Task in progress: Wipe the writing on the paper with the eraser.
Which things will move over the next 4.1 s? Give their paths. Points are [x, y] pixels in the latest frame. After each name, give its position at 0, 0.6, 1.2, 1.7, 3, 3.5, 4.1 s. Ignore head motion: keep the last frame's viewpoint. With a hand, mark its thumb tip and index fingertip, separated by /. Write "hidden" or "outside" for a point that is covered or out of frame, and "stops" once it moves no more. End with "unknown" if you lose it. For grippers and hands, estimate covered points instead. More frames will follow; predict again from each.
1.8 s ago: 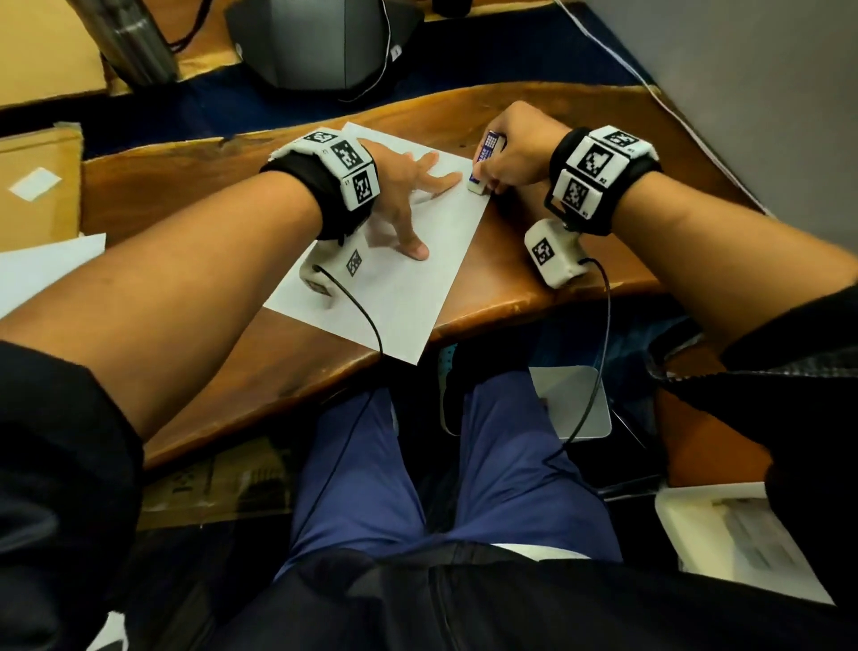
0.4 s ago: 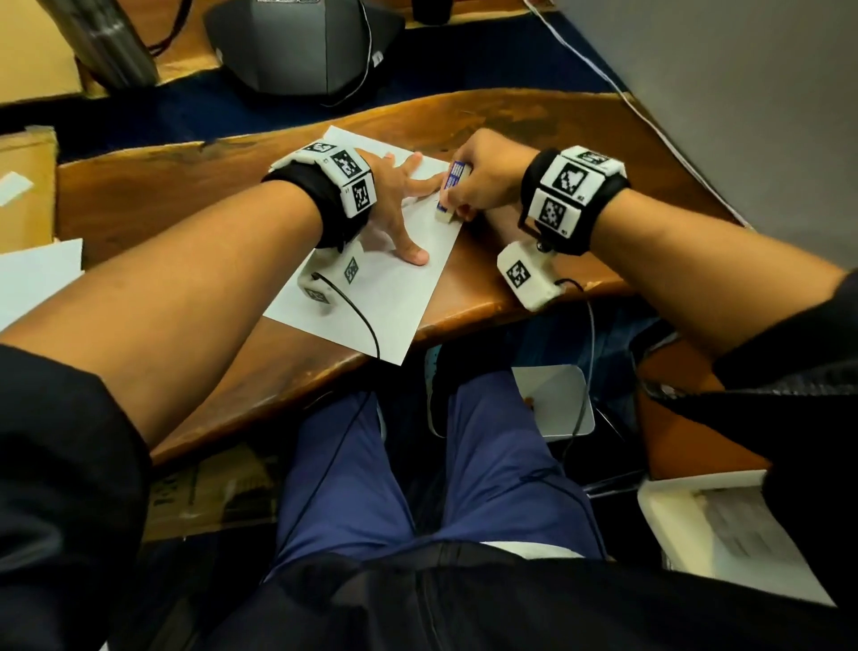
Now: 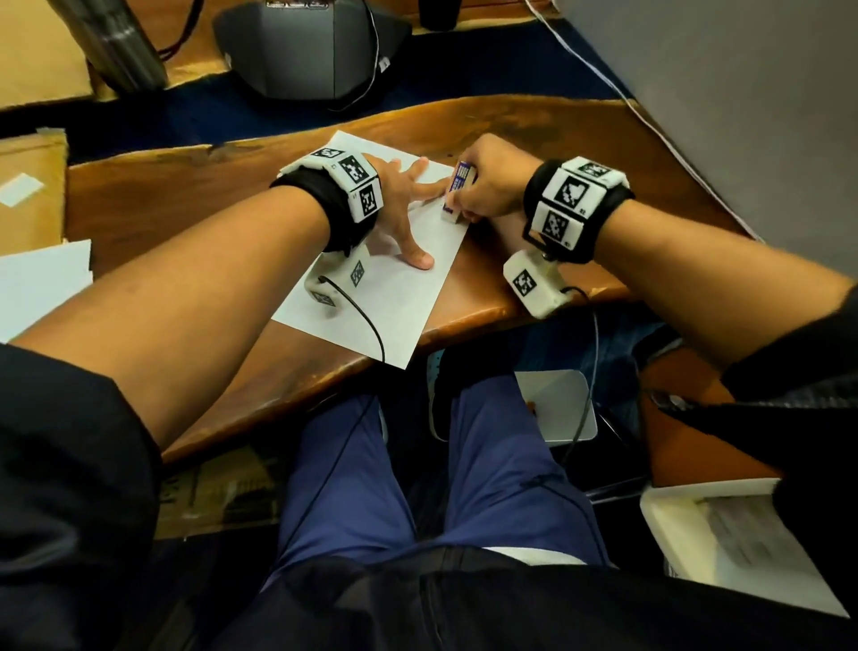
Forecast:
white eraser with blue sleeve: [459, 191] [458, 185] [445, 210] [465, 168] [401, 211] [401, 196] [405, 176]
white sheet of paper: [374, 248] [374, 248] [375, 248] [375, 249] [379, 206] stops
left hand: [429, 270]/[446, 182] [432, 270]/[447, 180] [429, 269]/[443, 181] [423, 272]/[443, 178] [387, 269]/[399, 183] [387, 267]/[397, 182] [385, 266]/[394, 177]
right hand: [443, 205]/[454, 185] [442, 200]/[454, 184] [436, 218]/[442, 201] [451, 177]/[459, 165] [392, 223]/[395, 214] [391, 212]/[397, 202] [393, 192]/[401, 183]

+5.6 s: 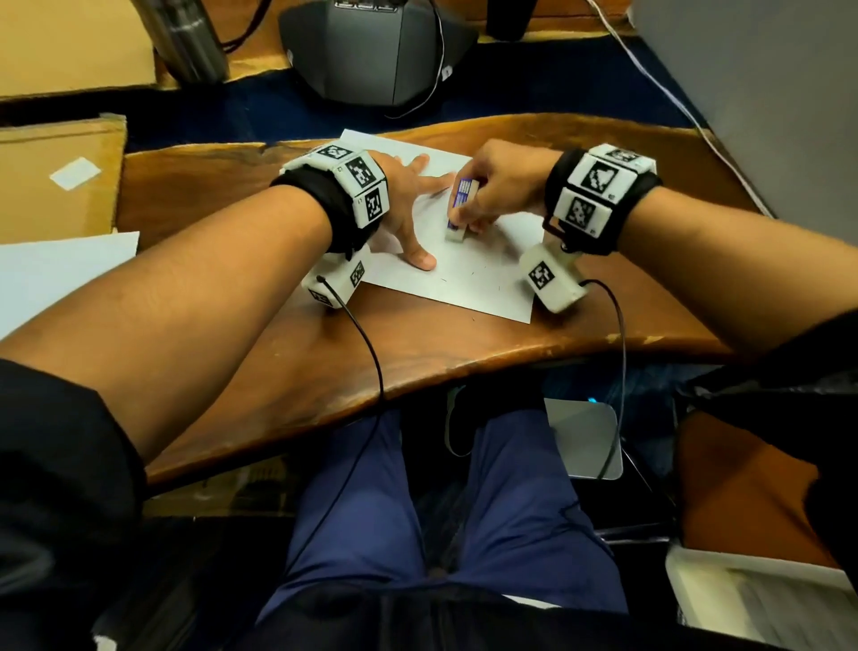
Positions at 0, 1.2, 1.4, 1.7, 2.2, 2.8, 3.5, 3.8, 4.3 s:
white eraser with blue sleeve: [463, 209] [473, 167] [475, 206] [499, 195] [506, 171] [494, 216] [498, 176] [511, 162] [496, 188]
white sheet of paper: [432, 223] [432, 224] [431, 225] [439, 241] [446, 245] stops
left hand: [431, 270]/[450, 173] [431, 276]/[453, 174] [431, 278]/[454, 174] [458, 270]/[458, 194] [465, 271]/[472, 177] stops
right hand: [453, 219]/[458, 212] [464, 180]/[470, 176] [467, 211]/[469, 205] [489, 205]/[494, 199] [493, 179]/[502, 175] [483, 222]/[486, 217] [484, 187]/[492, 182] [497, 176]/[503, 166] [486, 198]/[490, 192]

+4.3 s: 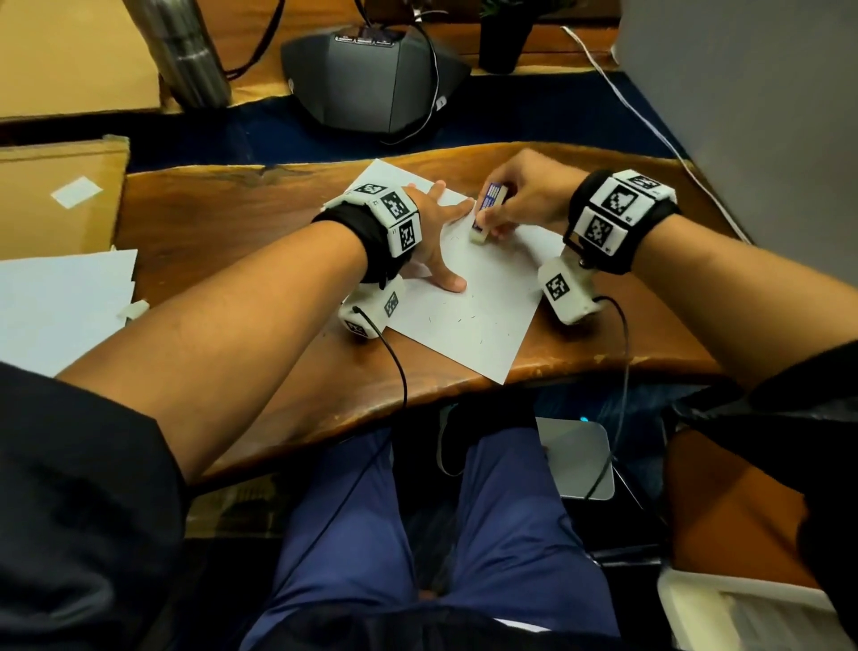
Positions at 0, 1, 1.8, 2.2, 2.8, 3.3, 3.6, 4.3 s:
white eraser with blue sleeve: [488, 212] [466, 213] [510, 220] [507, 182] [459, 180] [435, 197] [429, 206] [427, 212]
white sheet of paper: [438, 264] [438, 266] [440, 266] [482, 268] [469, 277] stops
left hand: [461, 292]/[468, 197] [462, 290]/[453, 192] [461, 288]/[451, 190] [427, 268]/[417, 222] [410, 261]/[434, 181] [413, 264]/[431, 183] [411, 262]/[435, 189] [411, 264]/[434, 194]
right hand: [478, 222]/[482, 216] [459, 220]/[463, 214] [501, 229]/[507, 222] [498, 198]/[509, 167] [451, 192]/[455, 181] [422, 203]/[433, 197] [417, 214]/[429, 207] [414, 220]/[426, 213]

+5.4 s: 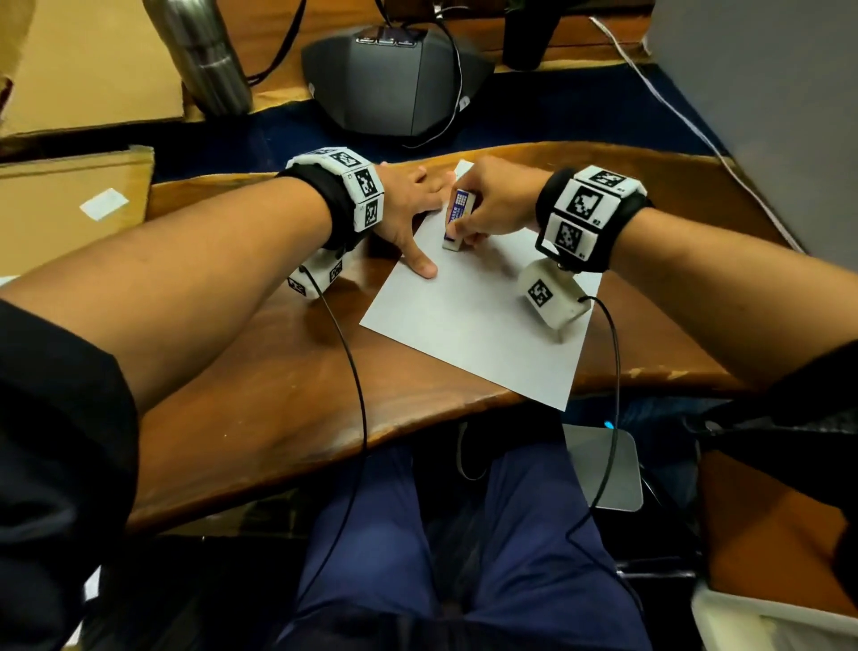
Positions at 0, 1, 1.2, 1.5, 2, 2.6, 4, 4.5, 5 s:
white eraser with blue sleeve: [459, 219] [499, 211] [486, 212] [489, 211] [482, 230] [481, 236] [483, 228] [486, 255] [486, 235]
white sheet of paper: [485, 283] [469, 301] stops
left hand: [437, 274]/[451, 196] [456, 336]/[441, 237] [450, 334]/[451, 231] [452, 336]/[452, 229] [453, 336]/[453, 232] [455, 341]/[464, 227] stops
right hand: [448, 229]/[456, 224] [482, 226]/[495, 218] [463, 226]/[482, 211] [474, 223]/[484, 216] [474, 238]/[480, 232] [469, 245]/[479, 240] [470, 241]/[479, 235] [475, 265]/[484, 258] [478, 244]/[483, 238]

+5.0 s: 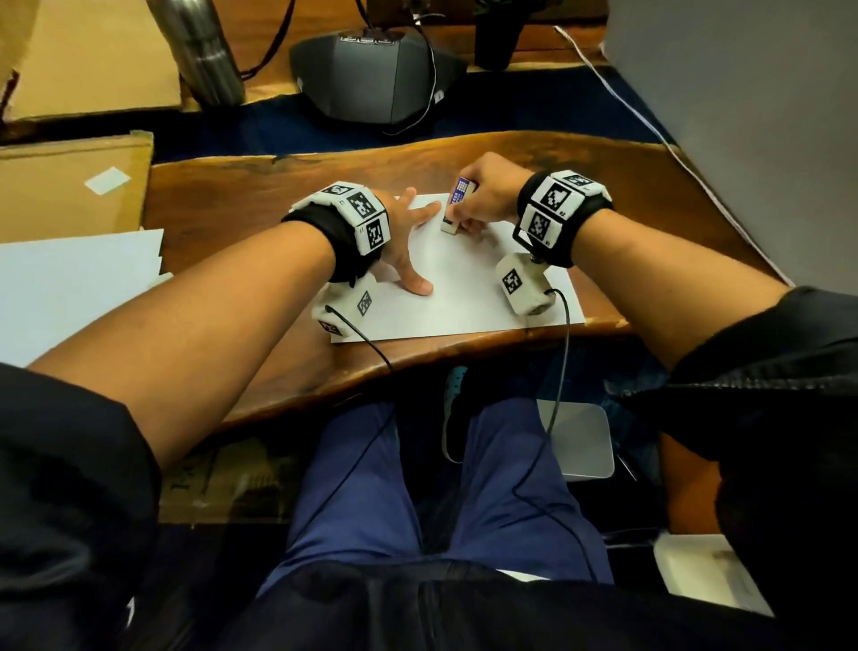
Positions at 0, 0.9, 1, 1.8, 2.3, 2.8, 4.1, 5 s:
white eraser with blue sleeve: [457, 205] [465, 185] [464, 193] [453, 200] [452, 205] [455, 206] [459, 254] [458, 210]
white sheet of paper: [448, 262] [444, 249] [442, 249] [444, 249] [443, 248] [444, 249] [436, 248] [410, 243]
left hand: [429, 296]/[437, 201] [437, 303]/[443, 206] [436, 303]/[441, 204] [439, 301]/[434, 200] [441, 302]/[435, 199] [442, 304]/[447, 207] [446, 305]/[450, 203] [437, 300]/[446, 212]
right hand: [450, 213]/[455, 209] [451, 199]/[460, 194] [451, 205]/[458, 203] [444, 215]/[450, 207] [441, 219]/[448, 213] [440, 218]/[449, 209] [452, 265]/[458, 258] [445, 225]/[453, 217]

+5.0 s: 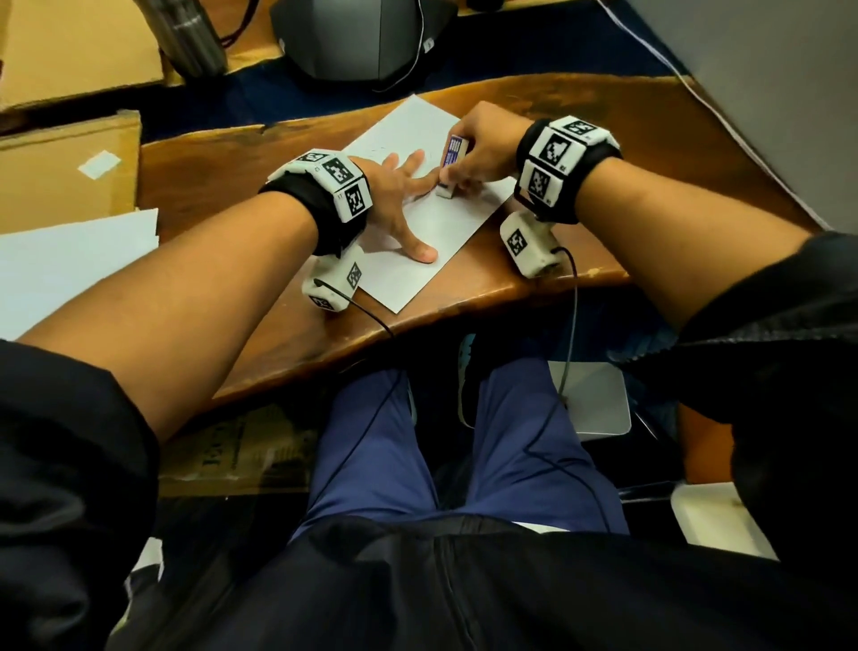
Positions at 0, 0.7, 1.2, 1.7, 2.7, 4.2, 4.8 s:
white eraser with blue sleeve: [452, 165] [452, 203] [467, 191] [474, 155] [469, 160] [468, 169] [461, 149]
white sheet of paper: [405, 204] [404, 204] [407, 204] [405, 199] [402, 202] [426, 221] [426, 224]
left hand: [435, 261]/[440, 169] [434, 259]/[436, 173] [442, 259]/[441, 162] [441, 243]/[440, 178] [445, 249]/[453, 164] [431, 258]/[446, 156] [433, 260]/[445, 158]
right hand: [439, 182]/[448, 174] [444, 213]/[449, 205] [457, 200]/[461, 190] [459, 167]/[466, 157] [456, 173]/[463, 159] [459, 179]/[463, 175] [448, 164]/[459, 158]

